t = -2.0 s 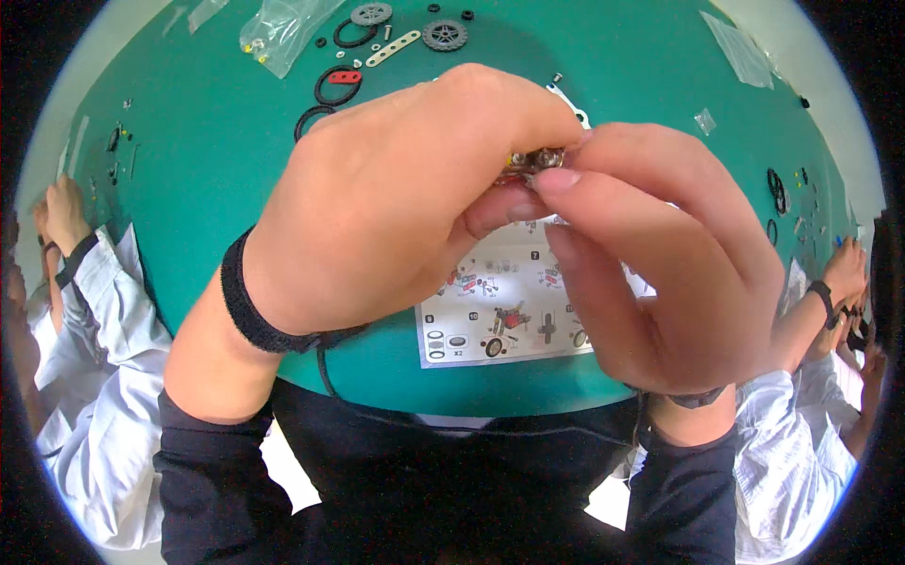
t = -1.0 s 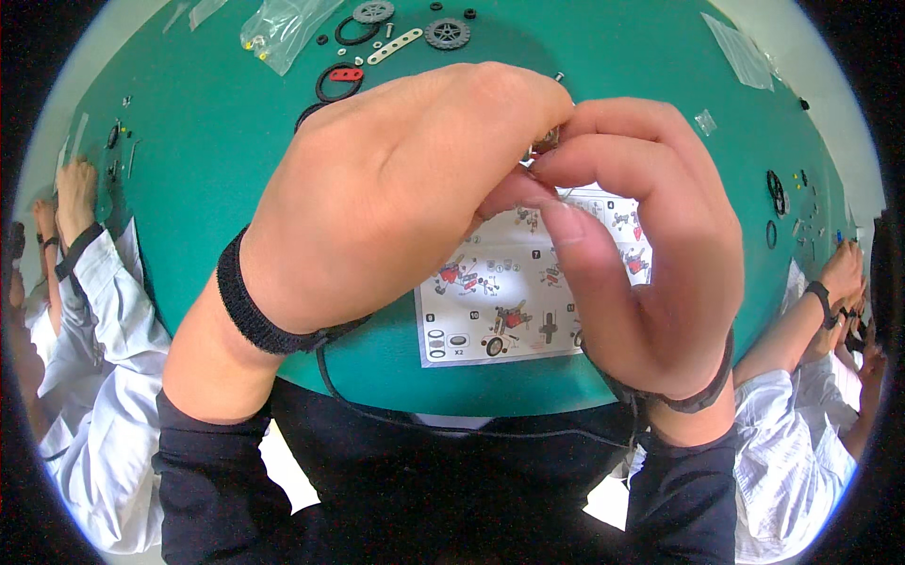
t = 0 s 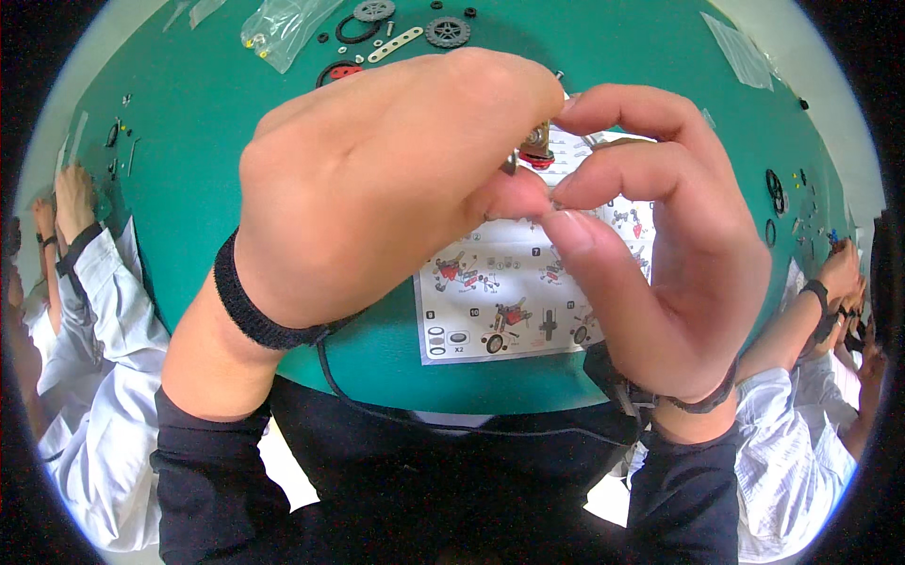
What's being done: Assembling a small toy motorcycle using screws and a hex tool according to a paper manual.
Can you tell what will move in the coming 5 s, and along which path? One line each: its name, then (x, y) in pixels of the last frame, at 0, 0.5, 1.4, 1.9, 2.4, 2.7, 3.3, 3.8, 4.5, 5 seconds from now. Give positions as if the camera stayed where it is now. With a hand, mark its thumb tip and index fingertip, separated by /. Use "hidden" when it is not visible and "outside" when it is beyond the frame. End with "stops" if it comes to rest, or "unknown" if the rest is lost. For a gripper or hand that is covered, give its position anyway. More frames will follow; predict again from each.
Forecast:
red and silver toy motorcycle assembly: (529, 148) (519, 180) (536, 219) (525, 207) (556, 233) (556, 215) (545, 196) (529, 156) (558, 148) (569, 122)
left hand: (543, 207)/(537, 97) (521, 247)/(545, 129) (542, 298)/(572, 157) (538, 269)/(581, 141) (544, 290)/(601, 172) (564, 304)/(612, 161) (560, 276)/(526, 159) (558, 225)/(545, 104) (555, 180)/(544, 92) (546, 186)/(544, 95)
right hand: (581, 225)/(582, 194) (633, 199)/(647, 166) (601, 225)/(607, 209) (576, 221)/(594, 209) (600, 253)/(677, 185) (610, 236)/(687, 161) (593, 216)/(676, 163) (601, 215)/(697, 230) (629, 167)/(646, 143) (625, 117)/(669, 128)

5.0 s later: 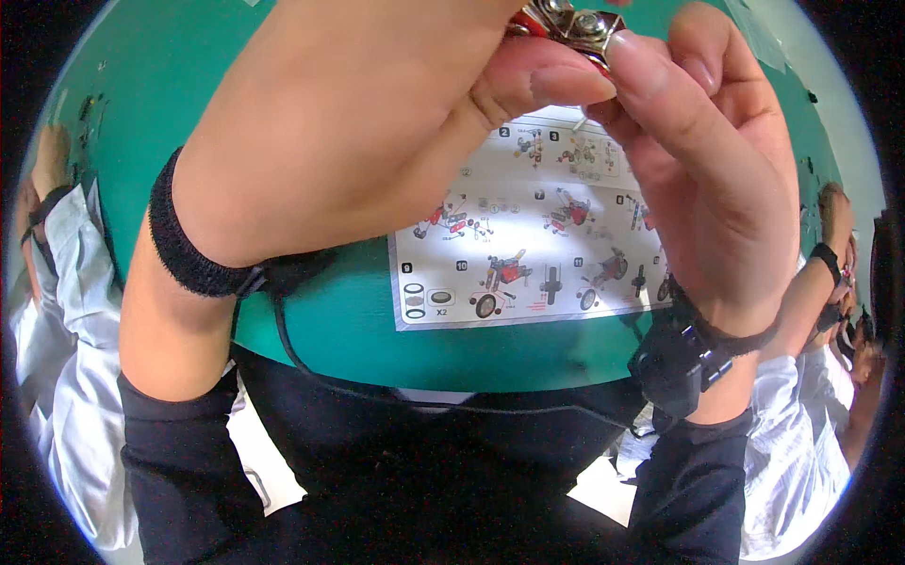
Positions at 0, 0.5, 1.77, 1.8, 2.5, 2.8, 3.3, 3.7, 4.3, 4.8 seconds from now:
red and silver toy motorcycle assembly: (568, 27) (554, 48) (545, 59) (549, 60) (557, 85) (561, 75) (590, 117) (530, 120) (522, 108) (505, 78)
left hand: (541, 102)/outside (547, 112)/outside (571, 162)/outside (573, 167)/outside (576, 232)/(573, 34) (593, 203)/(571, 29) (582, 184)/(583, 34) (507, 180)/(554, 34) (508, 179)/(507, 42) (524, 165)/(517, 25)
right hand: (640, 23)/(692, 48) (629, 125)/(731, 137) (611, 206)/(646, 92) (614, 203)/(649, 94) (630, 163)/(662, 127) (626, 166)/(658, 120) (607, 188)/(661, 151) (563, 198)/(628, 191) (586, 184)/(643, 160) (550, 163)/(605, 121)

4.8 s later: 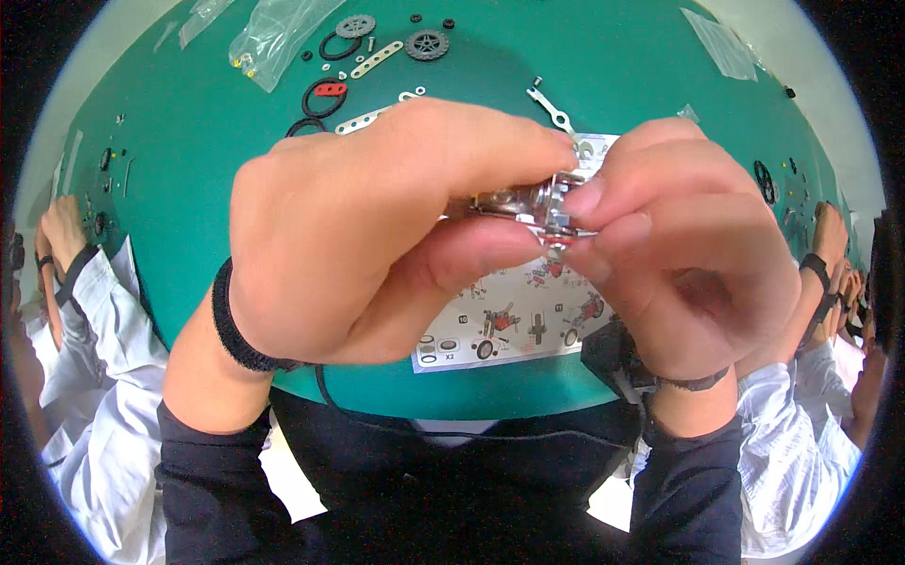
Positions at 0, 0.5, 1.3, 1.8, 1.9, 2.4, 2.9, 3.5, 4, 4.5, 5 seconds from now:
red and silver toy motorcycle assembly: (523, 206) (525, 181) (525, 174) (500, 130) (462, 87) (452, 81) (457, 87) (476, 108) (505, 117) (535, 124) (526, 126)
silver hex key: hidden hidden hidden (570, 186) (570, 186) (568, 185) (579, 105) (534, 180) (542, 174) (553, 180) (560, 196)
left hand: (536, 271)/(531, 158) (516, 222)/(522, 138) (517, 213)/(520, 134) (480, 137)/(496, 73) (423, 70)/(438, 15) (427, 81)/(448, 32) (433, 107)/(448, 56) (459, 127)/(465, 69) (477, 137)/(494, 77) (487, 147)/(517, 83) (485, 148)/(514, 84)
right hand: (552, 257)/(586, 246) (585, 226)/(621, 210) (590, 225)/(624, 192) (738, 123)/(690, 100) (623, 123)/(619, 116) (588, 188)/(587, 177) (601, 141)/(595, 127) (538, 214)/(532, 203) (547, 206)/(539, 202) (555, 198)/(530, 201) (550, 184)/(523, 196)

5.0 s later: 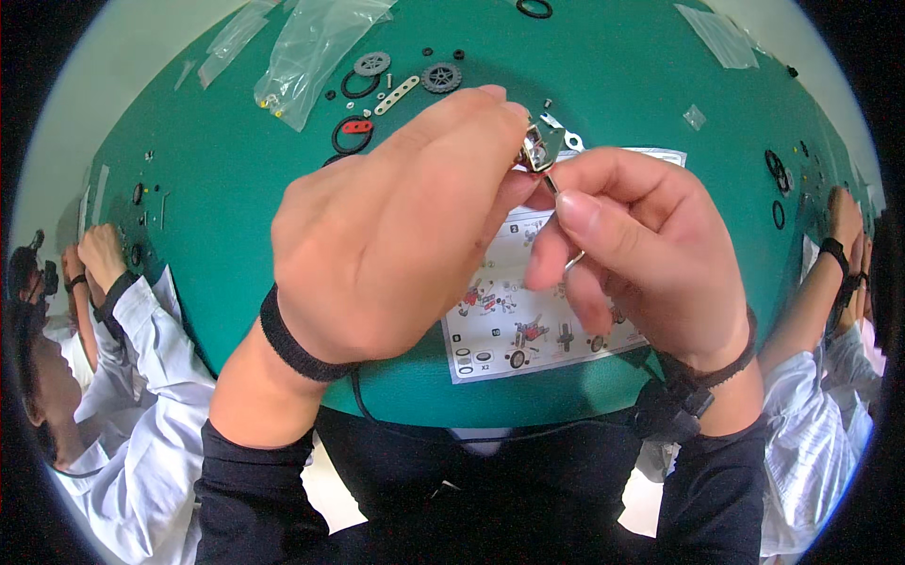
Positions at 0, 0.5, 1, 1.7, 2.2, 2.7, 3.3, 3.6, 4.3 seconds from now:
red and silver toy motorcycle assembly: (534, 148) (555, 151) (544, 139) (543, 142) (541, 140) (543, 140) (544, 144) (536, 143) (551, 158)
silver hex key: (564, 210) (569, 193) (572, 197) (579, 194) (576, 196) (564, 181) (563, 189) (552, 183) (555, 203)
left hand: (501, 171)/(520, 112) (491, 170)/(509, 105) (495, 176)/(518, 118) (494, 174)/(518, 117) (499, 174)/(525, 114) (493, 174)/(515, 118) (491, 182)/(515, 125) (484, 176)/(506, 120) (493, 186)/(516, 140)
right hand: (560, 198)/(538, 211) (568, 199)/(560, 211) (575, 191)/(558, 199) (577, 184)/(555, 191) (569, 195)/(553, 184) (571, 193)/(538, 186) (570, 195)/(563, 194) (557, 200)/(541, 195) (546, 222)/(554, 201)

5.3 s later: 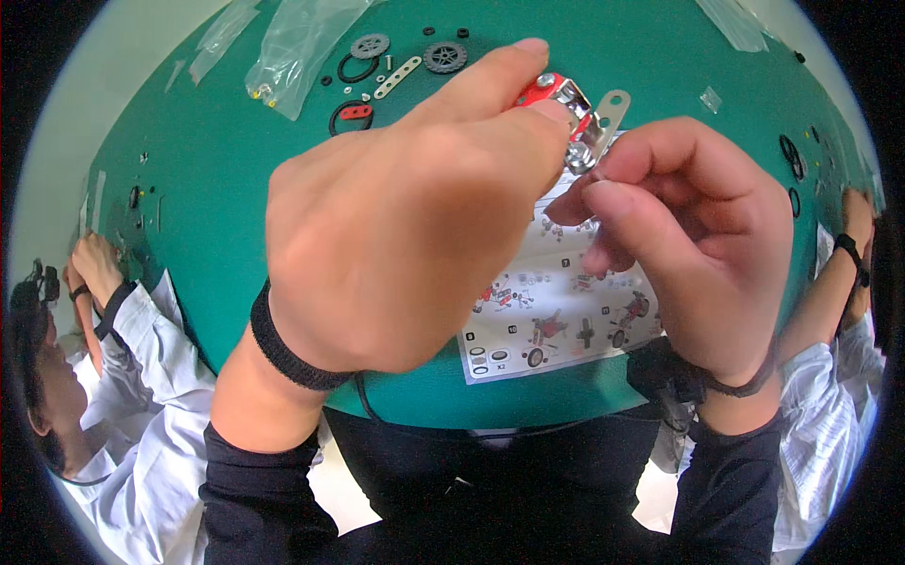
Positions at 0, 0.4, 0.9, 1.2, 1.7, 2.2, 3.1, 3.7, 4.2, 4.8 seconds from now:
red and silver toy motorcycle assembly: (574, 117) (572, 119) (530, 113) (525, 118) (537, 133) (544, 123) (537, 114) (519, 130) (539, 124) (549, 141)
silver hex key: (597, 177) (604, 172) hidden hidden hidden (590, 172) (586, 164) (549, 174) (564, 169) (574, 194)
left hand: (500, 172)/(553, 97) (515, 190)/(531, 118) (505, 187)/(527, 134) (501, 189)/(527, 139) (512, 202)/(526, 156) (506, 203)/(527, 147) (500, 183)/(529, 134) (487, 198)/(520, 146) (504, 197)/(533, 144) (504, 204)/(537, 165)
right hand: (603, 190)/(600, 170) (618, 175)/(589, 162) (609, 178)/(591, 156) (599, 187)/(591, 166) (597, 195)/(592, 195) (606, 180)/(587, 171) (604, 169)/(588, 167) (578, 198)/(554, 187) (594, 184)/(593, 178) (589, 183)/(570, 236)

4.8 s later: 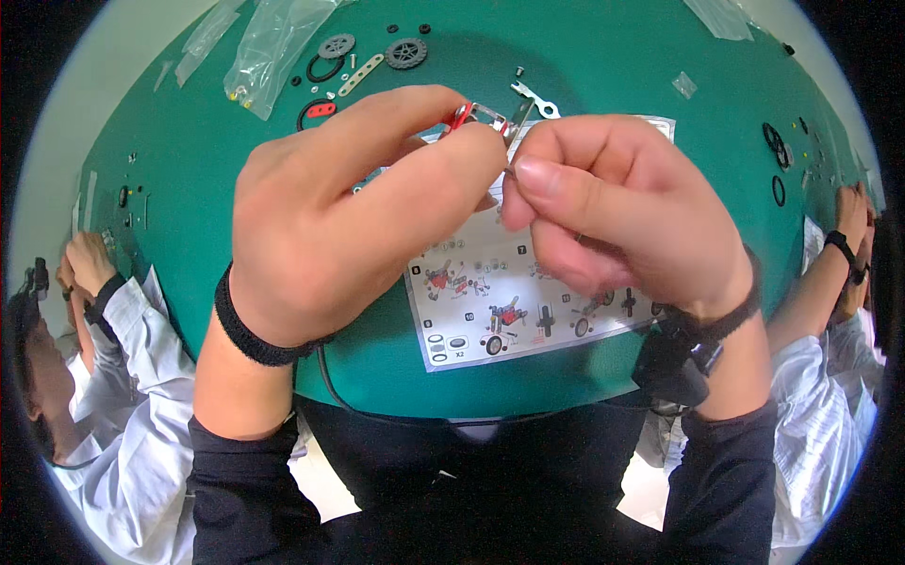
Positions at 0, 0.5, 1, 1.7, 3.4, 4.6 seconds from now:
red and silver toy motorcycle assembly: (488, 121) (469, 136) (483, 109) (485, 176) (468, 139) (466, 152)
silver hex key: (512, 171) (526, 144) (520, 150) (579, 196) (568, 145) (530, 150)
left hand: (449, 187)/(472, 144) (447, 166)/(458, 105) (457, 184)/(473, 130) (477, 209)/(483, 135) (492, 218)/(462, 90) (474, 198)/(469, 114)
right hand: (524, 158)/(512, 215) (519, 174)/(511, 146) (547, 157)/(542, 147) (546, 117)/(510, 157) (615, 196)/(608, 131) (574, 179)/(557, 137)

